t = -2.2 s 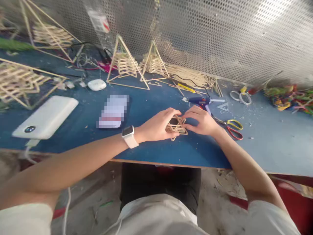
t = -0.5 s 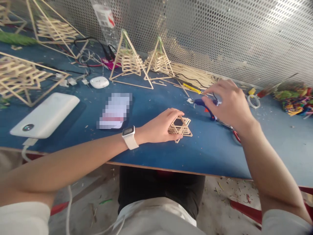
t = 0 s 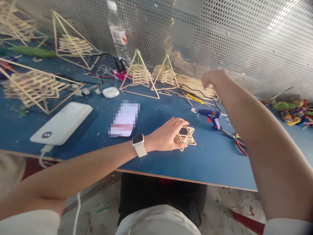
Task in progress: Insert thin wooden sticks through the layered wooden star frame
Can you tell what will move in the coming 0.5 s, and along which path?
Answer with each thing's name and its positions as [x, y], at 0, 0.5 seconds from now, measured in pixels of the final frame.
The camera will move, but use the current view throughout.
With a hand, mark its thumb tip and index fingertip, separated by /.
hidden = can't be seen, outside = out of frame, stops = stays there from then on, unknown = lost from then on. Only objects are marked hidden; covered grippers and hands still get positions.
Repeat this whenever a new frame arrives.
left hand: [187, 146]/[190, 126] [143, 112]/[140, 91]

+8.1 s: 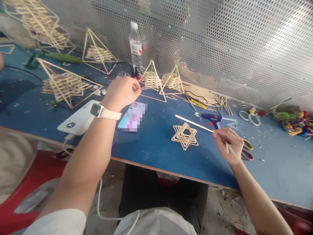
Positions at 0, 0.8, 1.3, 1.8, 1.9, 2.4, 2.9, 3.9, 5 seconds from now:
bunch of thin wooden sticks: [227, 147] [201, 105] [195, 112] [189, 102] [184, 101] [179, 100] [183, 104] [186, 108] [187, 109]
thin wooden stick: [196, 124] [221, 108] [203, 114] [204, 112] [196, 113] [194, 112] [194, 112] [188, 108] [188, 109]
left hand: [143, 90]/[141, 89] [197, 115]/[196, 117] [198, 121]/[198, 121] [192, 112]/[191, 115] [187, 105]/[185, 110] [183, 102]/[180, 106] [186, 108]/[184, 108] [189, 116]/[186, 113] [190, 117]/[186, 116]
right hand: [213, 135]/[212, 132] [208, 115]/[203, 110] [196, 127]/[194, 135] [198, 125]/[190, 126] [196, 123]/[188, 122] [192, 124]/[185, 126] [194, 119]/[193, 119] [185, 117]/[184, 116] [184, 119]/[182, 117]

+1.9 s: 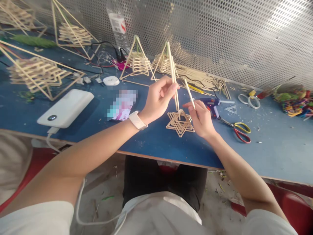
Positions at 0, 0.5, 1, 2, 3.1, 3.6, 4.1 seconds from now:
bunch of thin wooden sticks: [174, 80] [170, 81] [176, 86] [179, 91] stops
thin wooden stick: [190, 96] [189, 95] [188, 95] [181, 91] stops
left hand: [177, 85]/[178, 92] [174, 83]/[172, 89] [178, 90]/[177, 91] [183, 99]/[179, 98] [183, 101]/[180, 100] stops
right hand: [191, 107]/[183, 107] [187, 108]/[179, 112] [188, 102]/[187, 103] [178, 101]/[178, 101] [178, 104]/[176, 103] [178, 104]/[177, 104] [178, 105]/[175, 102]

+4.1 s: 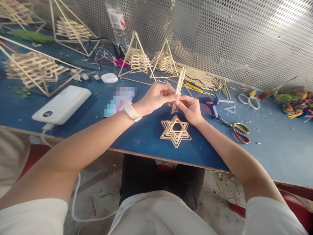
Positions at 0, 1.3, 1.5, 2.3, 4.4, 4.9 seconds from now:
right hand: [176, 103]/[174, 100] [173, 107]/[174, 104] [174, 108]/[174, 104] [183, 93]/[193, 73] [198, 67]/[198, 63] [200, 69]/[201, 67]

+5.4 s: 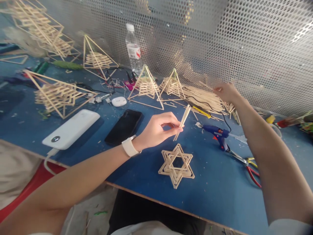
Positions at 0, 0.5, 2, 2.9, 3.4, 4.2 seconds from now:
bunch of thin wooden sticks: [182, 123] [177, 132] [193, 152] [195, 151] [195, 152] [197, 153]
thin wooden stick: hidden [250, 85] [197, 132] stops
left hand: [183, 131]/[181, 130] [183, 132]/[180, 129] [194, 142]/[194, 136] [195, 147]/[192, 139] [196, 148]/[192, 139] [198, 149]/[192, 139]

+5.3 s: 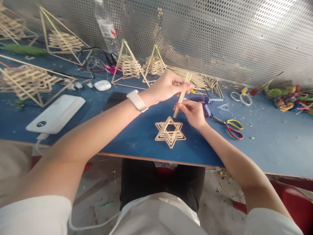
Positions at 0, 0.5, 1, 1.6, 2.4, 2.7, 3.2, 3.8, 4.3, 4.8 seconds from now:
layered wooden star frame: [170, 132] [170, 132] [170, 132] [173, 131] [175, 123] [174, 121] [170, 115] [178, 115] [175, 108] [174, 109]
bunch of thin wooden sticks: [182, 95] [177, 95] [174, 94] [150, 95] [143, 100] stops
thin wooden stick: [184, 95] [182, 97] [179, 98] [157, 98] [168, 89] [184, 92] [157, 96] [192, 89] [191, 99] [183, 98]
left hand: [194, 90]/[187, 90] [194, 80]/[182, 81] [183, 82]/[180, 87] [176, 152]/[186, 142] [176, 133]/[183, 116] [176, 130]/[182, 112] [182, 124]/[186, 117] [181, 125]/[183, 95] [168, 95]/[180, 97] [164, 93]/[179, 98]
right hand: [178, 105]/[176, 106] [178, 106]/[176, 106] [176, 107]/[173, 107] [166, 101]/[164, 104] [174, 96]/[172, 98] [183, 104]/[183, 103] [156, 126]/[166, 103] [193, 100]/[189, 101] [189, 107]/[190, 102] [190, 108]/[187, 104]

